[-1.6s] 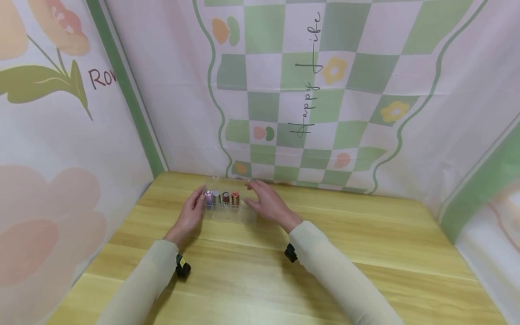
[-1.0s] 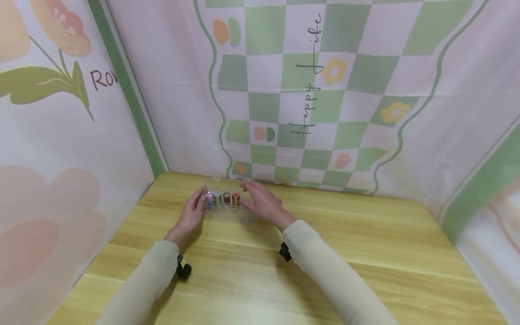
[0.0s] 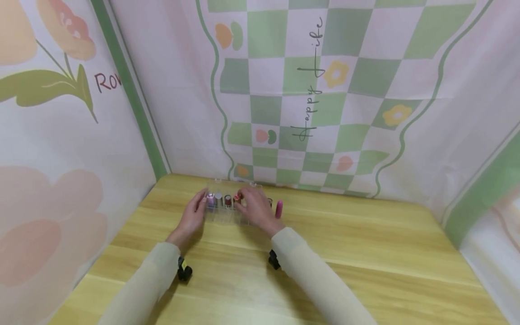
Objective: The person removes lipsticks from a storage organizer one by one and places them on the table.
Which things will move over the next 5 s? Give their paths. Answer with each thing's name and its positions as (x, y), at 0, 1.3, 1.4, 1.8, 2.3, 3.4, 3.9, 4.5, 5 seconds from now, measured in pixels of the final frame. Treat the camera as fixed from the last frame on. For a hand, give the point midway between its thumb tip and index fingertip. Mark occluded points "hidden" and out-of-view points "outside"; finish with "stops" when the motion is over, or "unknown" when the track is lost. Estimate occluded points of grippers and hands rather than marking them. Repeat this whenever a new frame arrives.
orange-gold lipstick with red top: (237, 201) (237, 199) (238, 198) (239, 193) (246, 193) (263, 192) (269, 193) (278, 195) (284, 197)
right hand: (246, 201) (246, 195) (246, 193) (248, 188) (254, 186) (273, 185) (279, 187) (288, 188) (294, 189)

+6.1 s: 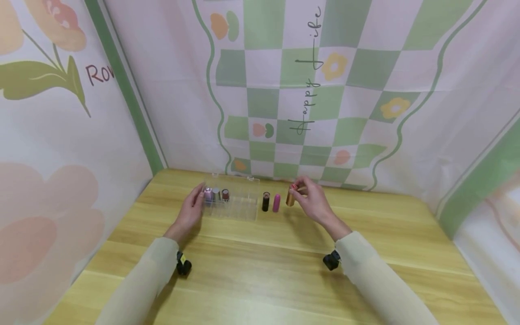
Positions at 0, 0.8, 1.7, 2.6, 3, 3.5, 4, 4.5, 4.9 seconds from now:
right hand: (302, 188) (301, 197) (302, 200) (310, 199) (309, 201) (305, 206) (293, 208) (278, 204) (267, 196)

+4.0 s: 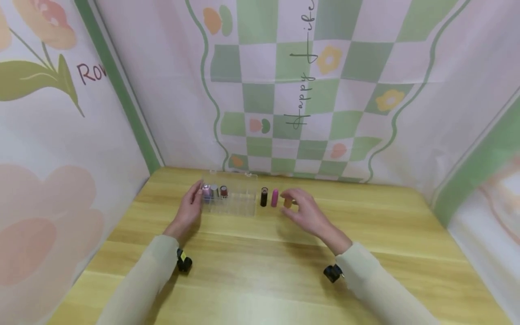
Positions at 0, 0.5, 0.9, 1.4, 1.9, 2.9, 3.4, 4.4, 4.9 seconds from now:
right hand: (291, 203) (276, 199) (265, 192) (255, 190) (249, 188) (239, 185) (236, 187) stops

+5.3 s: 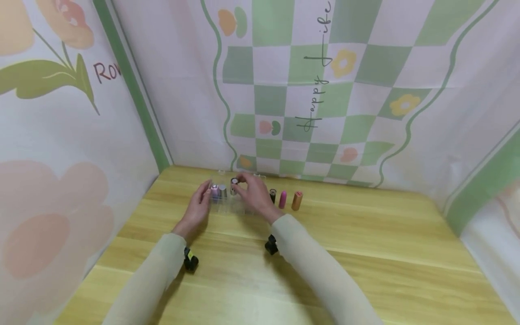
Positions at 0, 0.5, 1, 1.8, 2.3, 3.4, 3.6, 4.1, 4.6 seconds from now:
dark red lipstick with clear casing: (234, 186) (239, 184) (246, 184) (257, 194) (268, 198) (286, 203) (291, 203) (299, 204) (305, 203)
right hand: (243, 183) (248, 180) (256, 180) (266, 191) (277, 195) (295, 200) (299, 200) (308, 200) (315, 200)

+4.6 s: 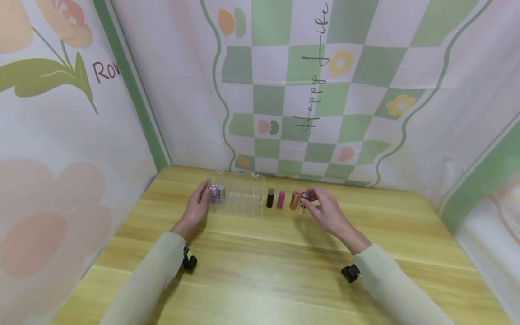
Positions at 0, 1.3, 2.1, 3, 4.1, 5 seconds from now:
right hand: (313, 198) (323, 196) (324, 199) (328, 204) (316, 208) (299, 206)

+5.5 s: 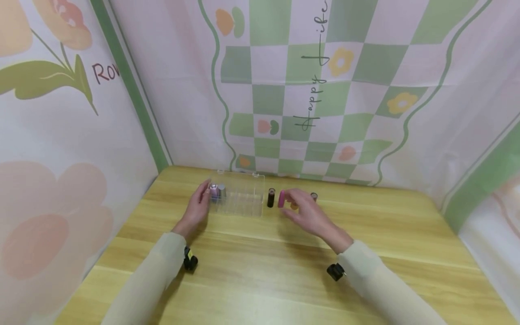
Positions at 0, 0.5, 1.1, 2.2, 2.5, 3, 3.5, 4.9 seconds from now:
right hand: (290, 206) (284, 201) (274, 200) (259, 193) (255, 192) (250, 188) (246, 185) (233, 187)

